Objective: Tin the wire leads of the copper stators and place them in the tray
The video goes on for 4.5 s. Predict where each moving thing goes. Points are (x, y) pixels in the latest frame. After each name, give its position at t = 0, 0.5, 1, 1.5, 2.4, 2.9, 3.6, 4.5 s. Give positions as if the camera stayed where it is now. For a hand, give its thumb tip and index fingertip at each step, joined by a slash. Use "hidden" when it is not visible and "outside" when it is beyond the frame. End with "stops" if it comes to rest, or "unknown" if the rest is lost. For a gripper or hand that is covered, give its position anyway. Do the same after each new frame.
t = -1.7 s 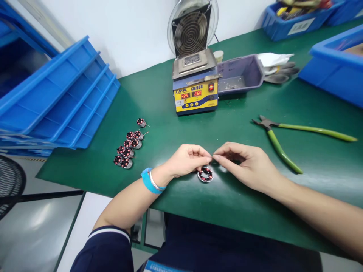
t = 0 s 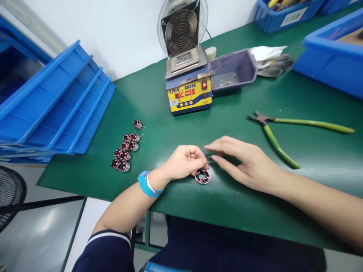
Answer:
round copper-wound stator: (202, 176) (202, 175) (203, 174) (203, 177) (201, 181) (200, 182) (199, 183) (215, 134)
left hand: (215, 161)/(203, 162) (216, 158)/(205, 160) (214, 156)/(205, 159) (214, 159)/(206, 162) (211, 169)/(207, 167) (213, 170)/(206, 168) (210, 172)/(206, 171) (189, 132)/(184, 133)
right hand: (215, 156)/(208, 156) (214, 155)/(213, 160) (214, 158)/(208, 158) (217, 158)/(210, 160) (210, 162)/(213, 171) (219, 166)/(211, 168) (218, 167)/(213, 171) (207, 144)/(208, 130)

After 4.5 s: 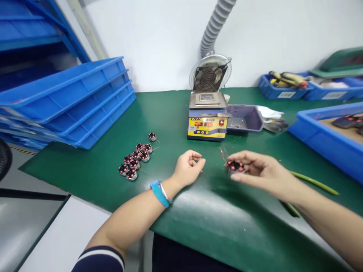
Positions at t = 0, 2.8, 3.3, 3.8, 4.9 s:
round copper-wound stator: (235, 167) outside outside hidden hidden
round copper-wound stator: (152, 137) (152, 137) (164, 144) (208, 184) (211, 193)
left hand: (206, 158)/(200, 157) (157, 138)/(146, 127) (167, 144)/(166, 140) (214, 189)/(206, 177) (221, 202)/(212, 185)
right hand: (229, 174)/(226, 162) outside outside unknown

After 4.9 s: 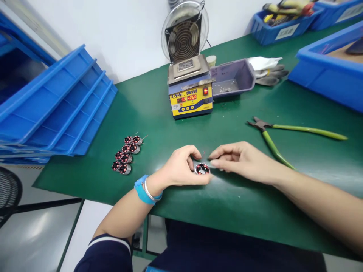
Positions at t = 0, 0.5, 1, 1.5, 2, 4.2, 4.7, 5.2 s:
round copper-wound stator: (202, 170) (204, 170) (205, 168) (205, 169) (205, 169) hidden (205, 163) (205, 171)
left hand: (210, 177)/(200, 162) (207, 157)/(200, 156) (208, 153)/(201, 154) stops
right hand: (209, 158)/(212, 157) (203, 163)/(204, 164) (209, 157)/(203, 145) (208, 156)/(204, 146) (209, 158)/(203, 147) (206, 169)/(199, 145) (207, 168)/(200, 145) (210, 164)/(203, 145)

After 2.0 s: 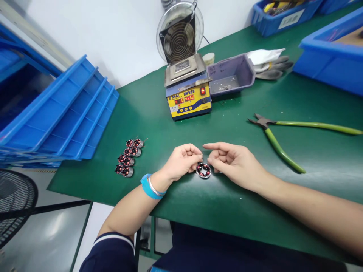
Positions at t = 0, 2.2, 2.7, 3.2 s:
right hand: (206, 160)/(201, 148) (205, 170)/(198, 146) (206, 169)/(199, 146) (209, 165)/(202, 146)

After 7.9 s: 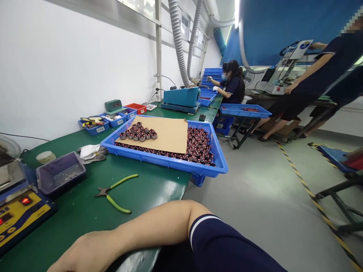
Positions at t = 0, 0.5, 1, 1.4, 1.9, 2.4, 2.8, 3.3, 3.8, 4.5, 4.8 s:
right hand: outside outside (61, 252)/(72, 249) outside outside outside outside outside outside outside outside

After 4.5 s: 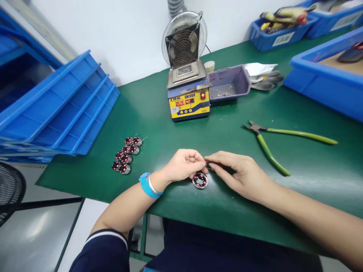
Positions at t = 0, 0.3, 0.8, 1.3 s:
right hand: (212, 162)/(202, 163) (211, 163)/(210, 168) (214, 163)/(209, 166) (214, 164)/(208, 166)

